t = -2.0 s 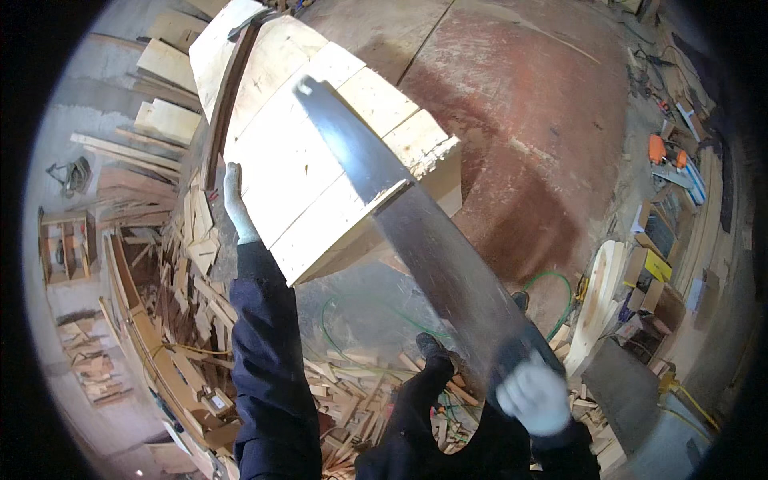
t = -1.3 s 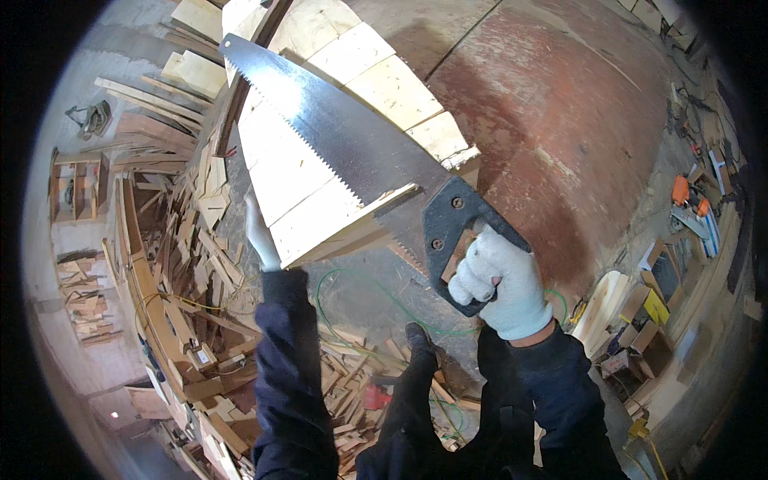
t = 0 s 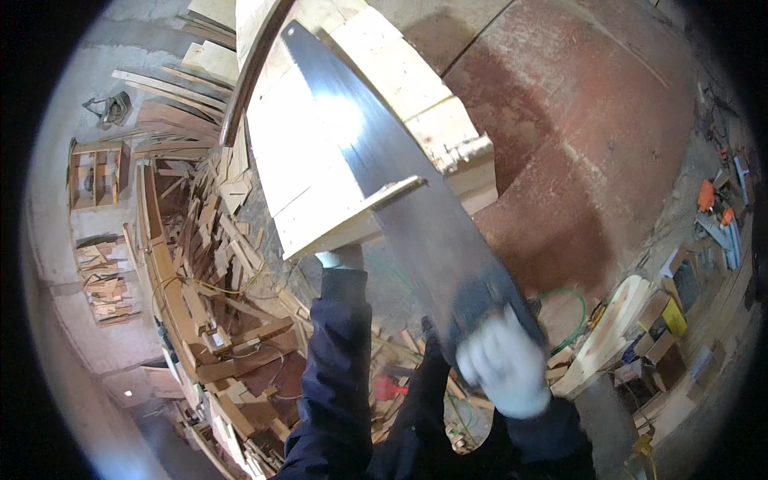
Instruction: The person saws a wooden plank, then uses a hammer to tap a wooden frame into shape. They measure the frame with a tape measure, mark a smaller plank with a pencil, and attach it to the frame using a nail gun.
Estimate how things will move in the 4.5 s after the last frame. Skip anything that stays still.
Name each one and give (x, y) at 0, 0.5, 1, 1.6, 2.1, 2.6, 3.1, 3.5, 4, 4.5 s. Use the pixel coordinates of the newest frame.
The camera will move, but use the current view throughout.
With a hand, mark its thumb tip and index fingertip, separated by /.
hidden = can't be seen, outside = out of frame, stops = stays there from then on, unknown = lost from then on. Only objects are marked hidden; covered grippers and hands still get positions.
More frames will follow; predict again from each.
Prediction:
hand saw with black handle: (408, 202) (414, 201) (412, 202) (409, 192) (406, 185) (399, 173) (390, 168) (393, 165) (373, 153) (382, 165)
left hand: (306, 215)/(322, 195) (305, 218)/(327, 195) (312, 216)/(329, 198) (321, 211)/(336, 196) (313, 215)/(327, 196) (312, 215)/(329, 194) (314, 212)/(332, 192) (314, 219)/(329, 197) stops
right hand: (503, 326)/(507, 367) (489, 321)/(494, 361) (497, 325)/(509, 360) (537, 277)/(552, 329) (479, 297)/(481, 340) (473, 287)/(471, 334) (465, 285)/(465, 329) (472, 282)/(476, 328) (464, 275)/(473, 316) (462, 279)/(468, 323)

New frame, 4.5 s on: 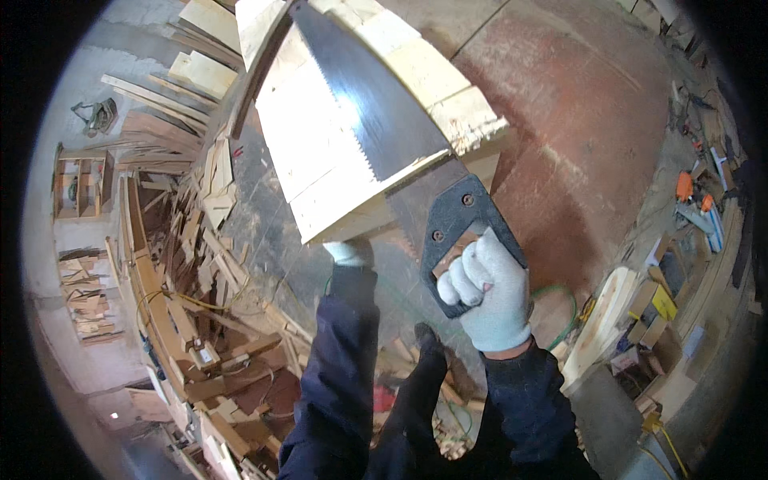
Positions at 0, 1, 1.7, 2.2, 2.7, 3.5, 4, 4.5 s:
hand saw with black handle: (402, 146) (394, 151) (432, 232) (433, 236) (431, 241) (404, 203) (398, 214) (396, 210)
left hand: (317, 216)/(327, 198) (315, 216)/(338, 198) (322, 216)/(335, 198) (322, 218)/(340, 202) (318, 220)/(335, 201) (318, 219)/(335, 208) (325, 223)/(349, 209) (320, 228)/(339, 213)
right hand: (481, 252)/(490, 294) (472, 256)/(481, 294) (542, 381)/(537, 421) (536, 393)/(530, 429) (535, 385)/(528, 424) (482, 320)/(492, 358) (485, 334)/(489, 366) (483, 312)/(495, 346)

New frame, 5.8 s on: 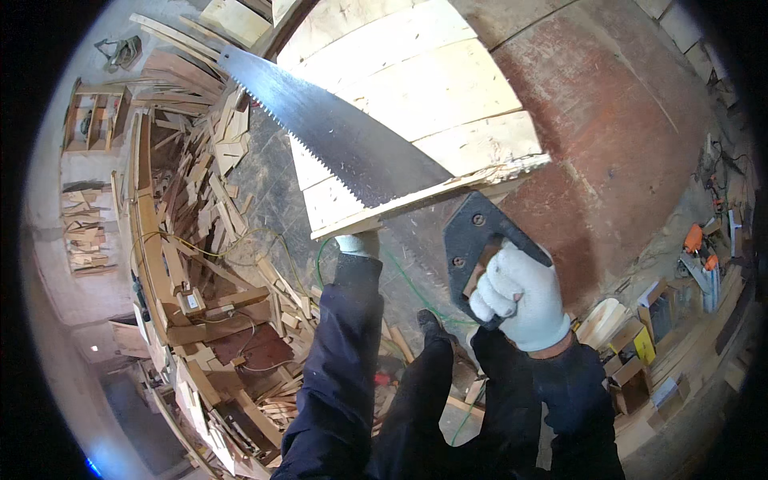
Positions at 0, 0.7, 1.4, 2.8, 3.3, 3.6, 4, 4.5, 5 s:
hand saw with black handle: (390, 168) (417, 151) (434, 227) (404, 235) (391, 174) (369, 176) (379, 186) (343, 150) (334, 153)
thin wooden offcut strip: (402, 203) (402, 203) (402, 203) (402, 203) (402, 203) (402, 203) (402, 203) (410, 189) (386, 200)
left hand: (323, 207)/(343, 190) (358, 193)/(364, 178) (327, 208)/(339, 193) (333, 201)/(344, 187) (339, 197)/(349, 184) (341, 191)/(352, 179) (273, 262)/(270, 239) (467, 189)/(460, 185) (448, 205)/(445, 200)
right hand: (503, 253)/(525, 287) (547, 235)/(569, 278) (615, 286)/(618, 310) (519, 322)/(526, 350) (482, 281)/(497, 319) (463, 289)/(475, 326) (455, 291)/(456, 308) (460, 289)/(449, 285) (465, 264)/(476, 288)

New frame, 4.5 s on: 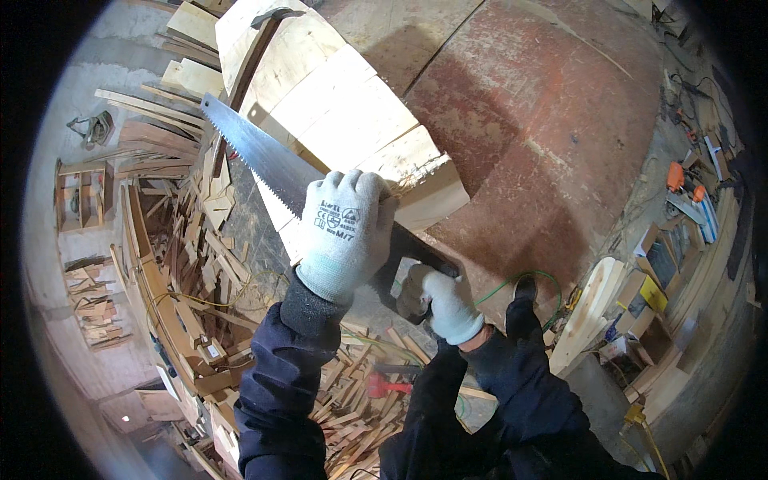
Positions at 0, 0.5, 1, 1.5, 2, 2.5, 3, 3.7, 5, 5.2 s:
hand saw with black handle: (300, 192) (296, 195) (329, 222) (366, 254) (328, 220) (369, 252) (334, 202) (416, 274) (399, 263) (330, 227)
thin wooden offcut strip: (348, 210) (335, 222) (269, 248) stops
left hand: (390, 199)/(383, 198) (377, 215)/(372, 212) (293, 268)/(301, 262) (306, 233)/(323, 218) (315, 233)/(327, 218) (321, 235)/(333, 221) (330, 235)/(341, 221) (325, 238)/(334, 225) (318, 240)/(331, 224) (318, 237)/(331, 220)
right hand: (418, 279)/(408, 277) (419, 258)/(433, 275) (414, 271)/(435, 296) (468, 344)/(482, 370) (406, 293)/(421, 324) (461, 334)/(476, 364) (404, 307)/(424, 320) (576, 346)/(579, 369) (518, 312)/(527, 339) (434, 269)/(452, 297)

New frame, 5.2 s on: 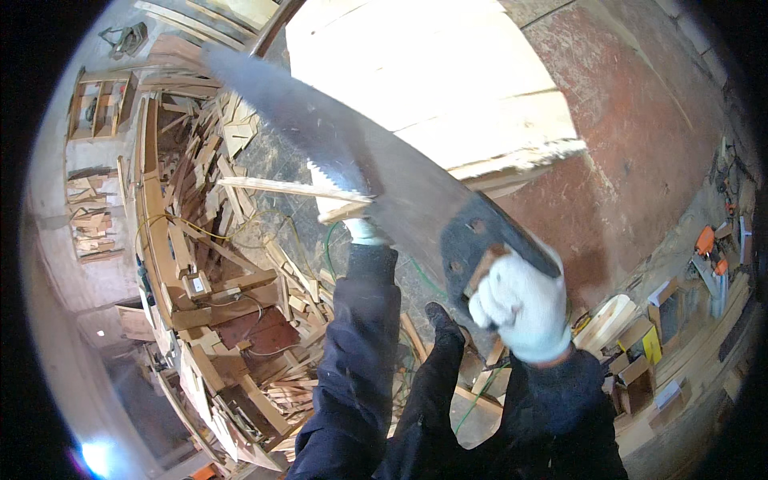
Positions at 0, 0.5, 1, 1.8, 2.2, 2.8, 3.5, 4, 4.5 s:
hand saw with black handle: (390, 180) (418, 175) (458, 257) (455, 236) (399, 308) (481, 247) (378, 233) (461, 224) (433, 195)
left hand: (349, 188)/(368, 172) (360, 189)/(379, 173) (361, 196)/(379, 185) (335, 191)/(360, 173) (340, 186)/(359, 169) (346, 179)/(363, 163) (365, 185)/(374, 172) (365, 180)/(373, 166) (374, 173)/(385, 157)
right hand: (515, 274)/(526, 314) (544, 262)/(559, 308) (585, 363)/(562, 374) (649, 323)/(632, 360) (530, 448)/(545, 369) (611, 408)/(600, 427) (494, 351)/(476, 359) (585, 400)/(568, 420) (485, 346)/(481, 373)

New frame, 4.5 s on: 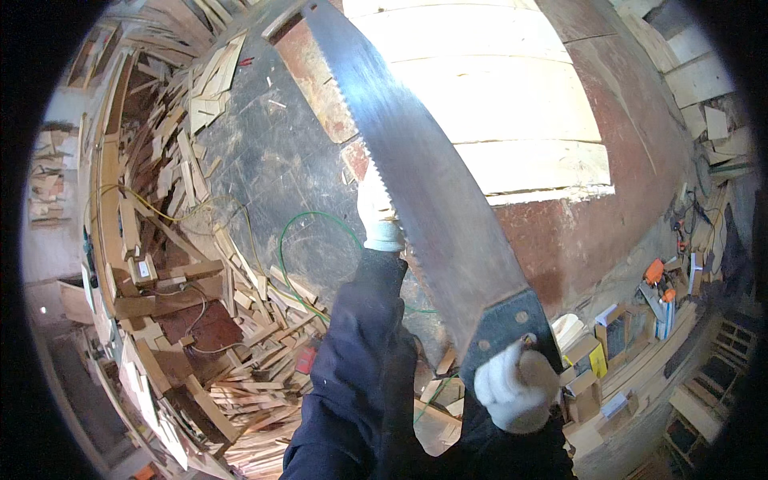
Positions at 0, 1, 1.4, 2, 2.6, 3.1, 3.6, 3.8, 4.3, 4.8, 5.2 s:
hand saw with black handle: (434, 204) (471, 232) (334, 186) (470, 311) (635, 254) stops
claw hammer with long wooden handle: (286, 19) (286, 19) (286, 19) (286, 19) (286, 19) outside (615, 168) (590, 357) (476, 322) (497, 366) (475, 285)
left hand: (378, 172)/(391, 158) (367, 176)/(378, 163) (376, 181)/(389, 169) (355, 391)/(354, 394) (252, 104)/(251, 88) (306, 40)/(291, 35) (352, 292)/(358, 268) (312, 312)/(336, 310) (441, 21)/(465, 9) stops
right hand: (527, 349)/(516, 374) (571, 419)/(565, 439) (422, 290)/(441, 329) (475, 358)/(473, 343) (483, 408)/(485, 399) (531, 311)/(530, 297) (536, 193)/(546, 186) (547, 326)/(552, 307) (403, 293)/(413, 290) (432, 289)/(422, 296) (432, 268)/(412, 281)

